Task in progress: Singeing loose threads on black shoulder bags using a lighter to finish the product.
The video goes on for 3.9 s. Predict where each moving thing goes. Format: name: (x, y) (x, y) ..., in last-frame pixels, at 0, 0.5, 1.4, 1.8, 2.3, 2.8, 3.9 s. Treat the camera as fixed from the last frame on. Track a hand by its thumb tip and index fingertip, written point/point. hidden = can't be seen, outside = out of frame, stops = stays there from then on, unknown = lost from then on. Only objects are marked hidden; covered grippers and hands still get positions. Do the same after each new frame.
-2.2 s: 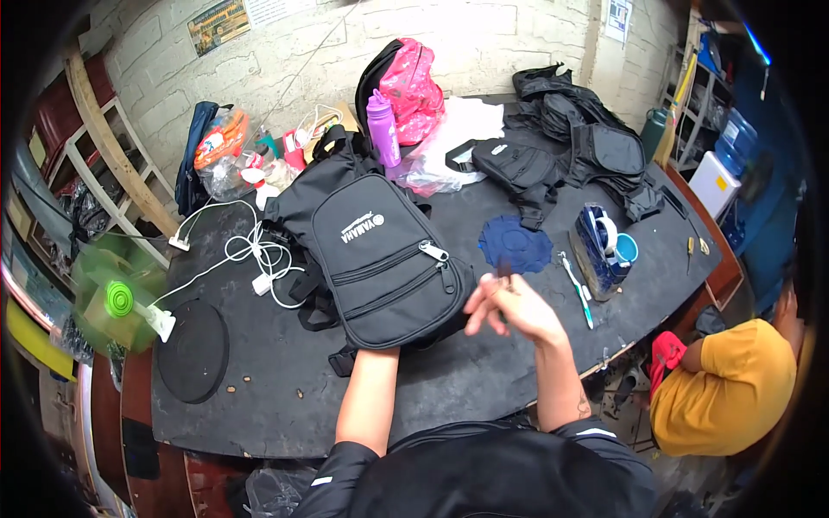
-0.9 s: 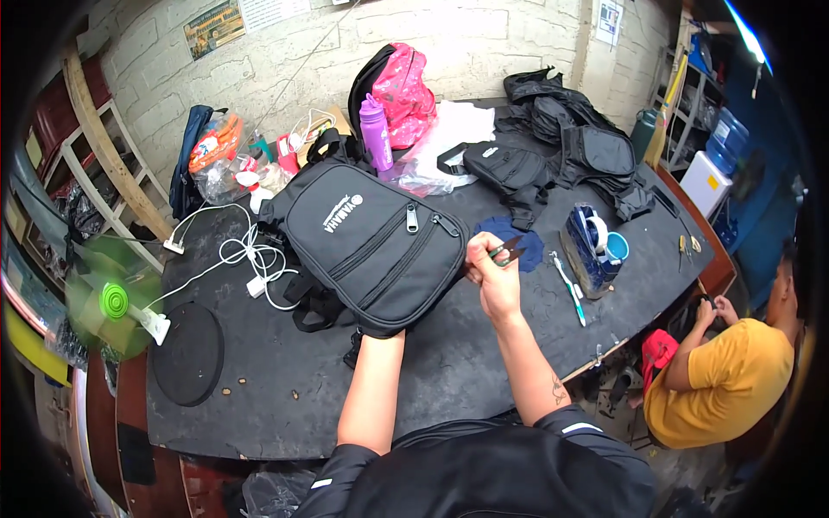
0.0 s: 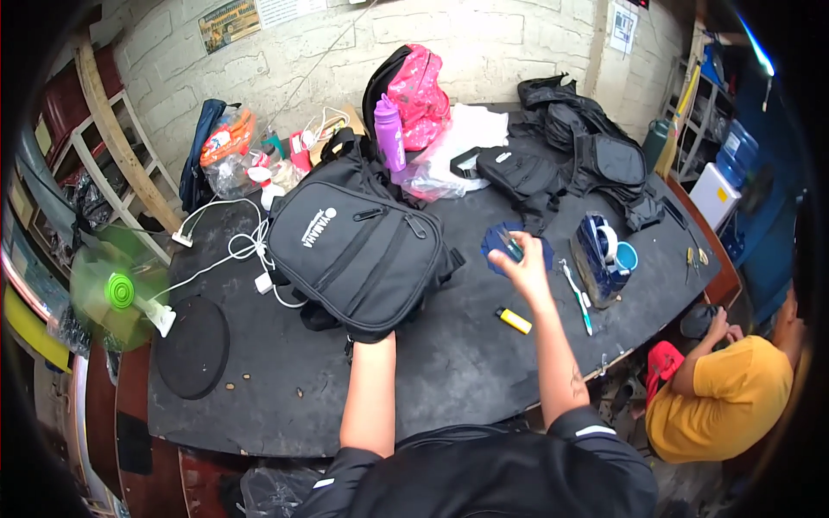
teal thread snips: (510, 245) (478, 261) (504, 267) (466, 278) (503, 252) (478, 252) (479, 264)
left hand: (351, 264)/(366, 237) (348, 258)/(375, 230) (352, 263)/(359, 232) (345, 266)/(374, 230) (341, 259)/(367, 230) (367, 265)/(386, 237) (364, 262)/(382, 233)
right hand: (496, 254)/(515, 236) (458, 266)/(474, 260) (480, 266)/(480, 254) (445, 268)/(452, 271) (472, 247)/(456, 259) (450, 250)/(456, 266) (471, 268)/(480, 258)

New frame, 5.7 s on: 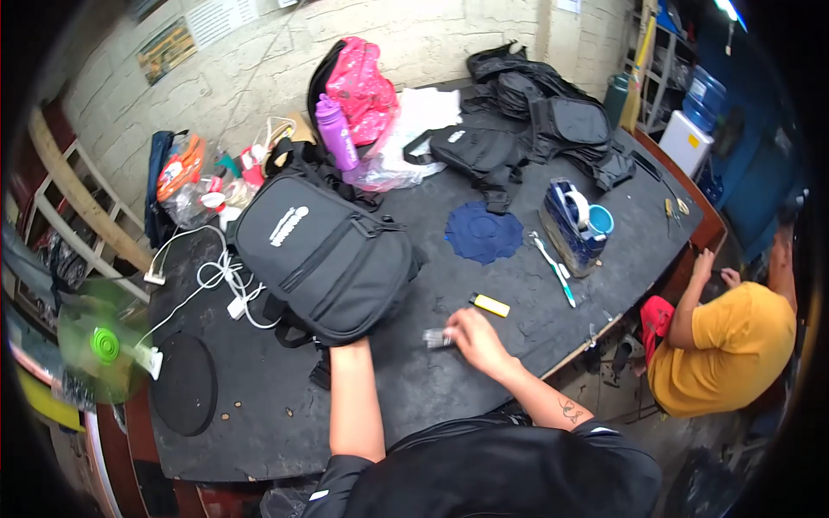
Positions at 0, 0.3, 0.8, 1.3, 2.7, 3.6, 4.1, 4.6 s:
black Yamaha shoulder bag: (321, 256) (327, 265) (328, 266) (335, 265) (310, 253) (350, 263) (350, 254) (313, 303)
teal thread snips: (440, 338) (454, 352) stops
white and teal toothbrush: (554, 268) (552, 260) (586, 250) (615, 239) (362, 320) (431, 321) (423, 299) (415, 277)
left hand: (308, 280)/(329, 242) (310, 283)/(326, 255) (300, 288)/(321, 259) (304, 286)/(320, 257) (285, 272)/(315, 235) (423, 318)/(405, 280) (331, 345)/(338, 294) (288, 320)/(305, 293)
right hand: (456, 318)/(461, 315) (567, 289)/(573, 277) (623, 214)/(622, 217) (626, 254)/(626, 244) (419, 323)/(413, 314) (438, 236)/(409, 231) (426, 271)/(411, 262) (407, 300)/(414, 312)

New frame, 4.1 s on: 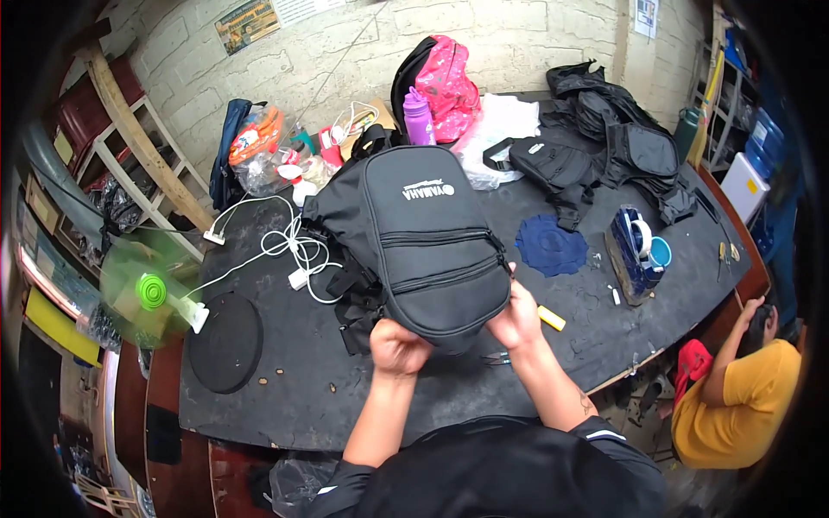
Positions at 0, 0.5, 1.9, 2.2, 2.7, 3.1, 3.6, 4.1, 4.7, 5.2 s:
black Yamaha shoulder bag: (431, 243) (381, 285) (450, 321) (424, 320) (447, 324) (440, 324) (484, 276) (486, 258) (506, 267) (453, 266)
white and teal toothbrush: (498, 298) (494, 275) hidden (522, 303) hidden hidden hidden (548, 308) stops
left hand: (398, 329)/(416, 280) (353, 299)/(375, 275) (377, 282)/(402, 263) (379, 292)/(404, 274) (402, 302)/(427, 285) (401, 302)/(426, 286) (424, 277)/(452, 264) (450, 233)/(474, 221) (460, 243)/(480, 235) (481, 261)/(449, 243)
right hand: (499, 273)/(487, 261) (477, 298)/(480, 311) (505, 240)/(493, 252) (503, 247)/(479, 250) (528, 267)/(498, 253) (527, 264)/(491, 250) (554, 219)/(543, 214) (577, 200)/(510, 223) (575, 185)/(527, 187) (544, 222)/(523, 246)

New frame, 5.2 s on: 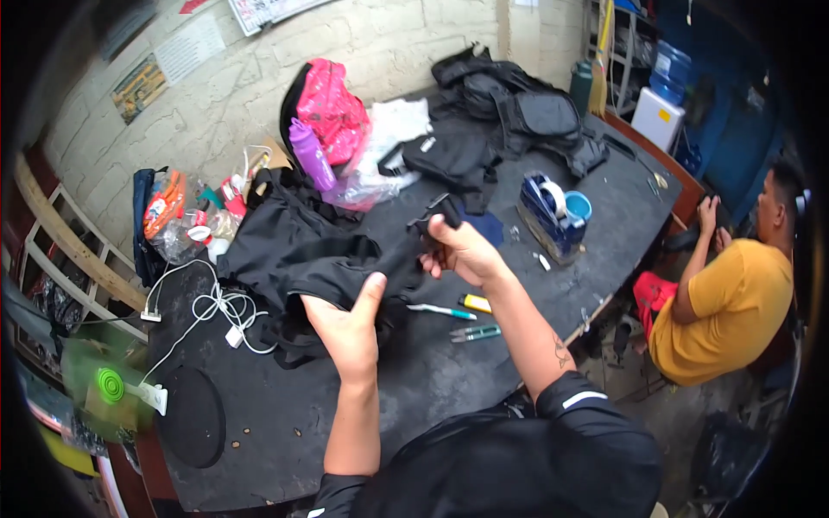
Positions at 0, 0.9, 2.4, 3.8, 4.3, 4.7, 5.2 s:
teal thread snips: (475, 334) (475, 334) (475, 334) (475, 334) (475, 334) (475, 334) (465, 315)
yellow lighter: (477, 303) (451, 260) (452, 272) (450, 270) (455, 263) (491, 267) (471, 277)
left hand: (377, 275)/(342, 267) (385, 272)/(347, 253) (395, 273)/(351, 252) (385, 277)/(348, 259) (358, 271)/(342, 253) (382, 281)/(330, 257) (415, 277)/(357, 249)
right hand: (437, 217)/(425, 245) (430, 261)/(434, 246) (437, 271)/(449, 263) (439, 275)/(453, 261) (430, 276)/(439, 266) (470, 272)/(483, 261) (464, 322)/(470, 308)

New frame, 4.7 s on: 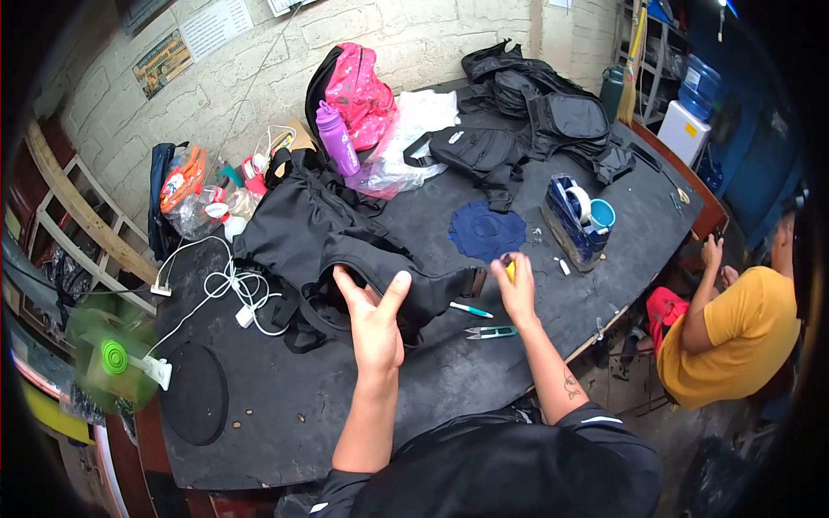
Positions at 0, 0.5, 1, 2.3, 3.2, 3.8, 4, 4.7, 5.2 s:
black Yamaha shoulder bag: (373, 281) (381, 276) (367, 281) (380, 274) (397, 259) (388, 264) stops
teal thread snips: (491, 333) (482, 316) (481, 316) (441, 246) (425, 260) (417, 291) (419, 293) (415, 295) (450, 276)
yellow lighter: (509, 268) (494, 282) stops
left hand: (401, 274)/(349, 246) (435, 272)/(378, 240) (433, 276)/(379, 251) (438, 278)/(404, 265) (447, 282)/(444, 262) (423, 274)/(422, 276) (430, 279)/(428, 279) (449, 276)/(435, 260) (433, 270)/(418, 258)
right hand: (487, 271)/(501, 261) (477, 321)/(484, 308) (501, 313)/(501, 305) (478, 253)/(474, 253) (451, 263)/(456, 269) (459, 281)/(452, 259) (453, 280)/(452, 263) (466, 272)/(468, 260) (463, 269)/(460, 257)

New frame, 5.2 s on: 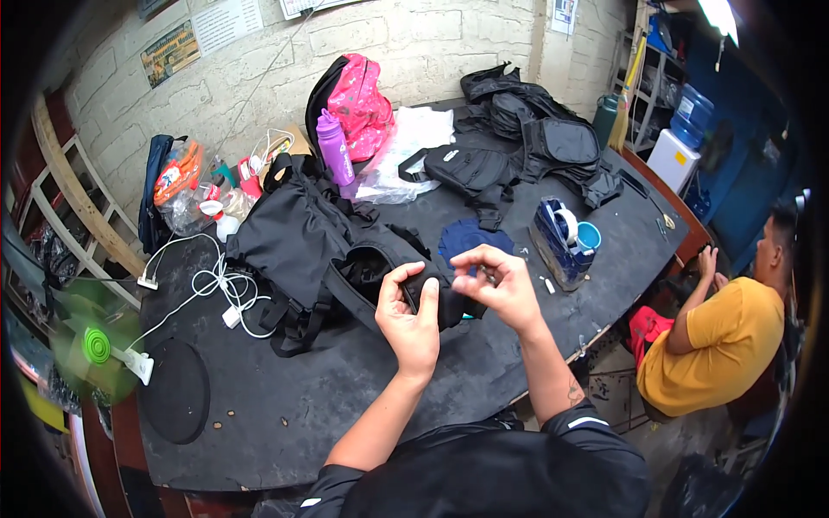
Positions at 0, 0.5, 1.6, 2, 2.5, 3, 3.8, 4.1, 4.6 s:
black Yamaha shoulder bag: (386, 272) (385, 270) (436, 300) (431, 263) (404, 325) (429, 315) (447, 316) (453, 319) (455, 333)
teal thread snips: (479, 272) (481, 268) (430, 153) (422, 126) (500, 272) (492, 274) (480, 277) (488, 277) (482, 246)
left hand: (433, 279)/(420, 267) (433, 280)/(420, 265) (512, 375)/(519, 327) (385, 197)/(400, 192) (277, 270)/(314, 226) (389, 247)/(414, 214) (401, 247)/(407, 235) (413, 242)/(419, 245) (450, 254)/(446, 224)
right hand: (461, 280)/(459, 268) (469, 268)/(466, 257) (409, 177)/(413, 173) (408, 163)/(403, 139) (490, 297)/(486, 279) (466, 239)/(468, 227) (448, 282)/(455, 263) (457, 282)/(462, 266) (468, 241)/(450, 251)

